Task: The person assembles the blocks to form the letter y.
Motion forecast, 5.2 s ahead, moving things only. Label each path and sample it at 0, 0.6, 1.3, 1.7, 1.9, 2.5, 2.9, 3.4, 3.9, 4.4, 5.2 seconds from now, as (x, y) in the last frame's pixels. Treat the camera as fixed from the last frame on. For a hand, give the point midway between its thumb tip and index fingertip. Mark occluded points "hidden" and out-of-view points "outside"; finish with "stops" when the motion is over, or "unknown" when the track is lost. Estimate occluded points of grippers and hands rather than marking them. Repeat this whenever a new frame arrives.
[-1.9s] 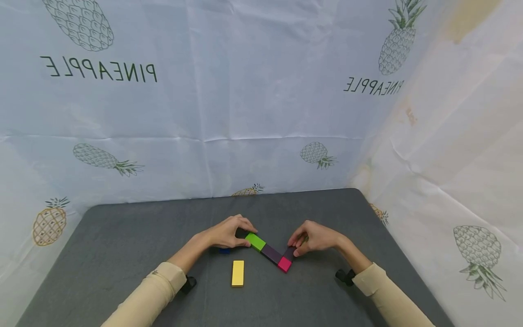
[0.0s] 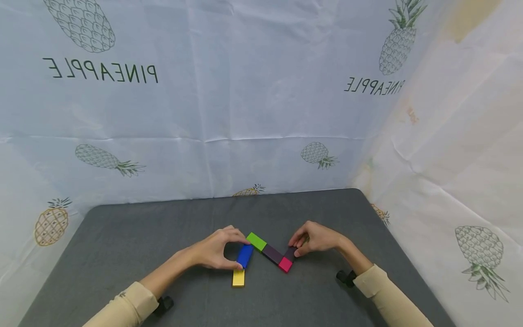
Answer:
blue block: (244, 256) (267, 277) (273, 282) stops
left hand: (246, 260) (268, 282) (274, 286) (272, 286) (268, 286) (269, 288) (271, 288) (273, 287) (273, 287) (273, 287) (258, 273)

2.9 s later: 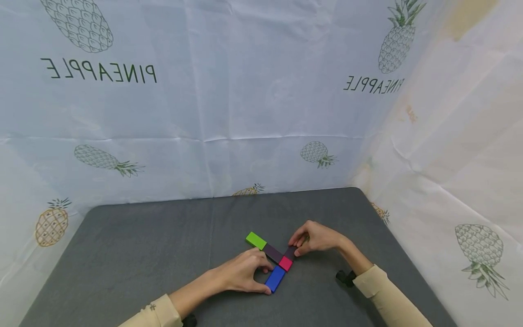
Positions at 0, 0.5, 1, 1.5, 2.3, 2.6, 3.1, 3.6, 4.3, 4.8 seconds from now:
yellow block: (239, 273) (239, 273) (239, 273) (239, 273) (239, 273) (239, 273) (239, 273) (239, 275) (256, 297) (259, 299)
left hand: (271, 287) (273, 286) (273, 286) (274, 286) (258, 273) (248, 274) (238, 278) (240, 281) (256, 301) (258, 303)

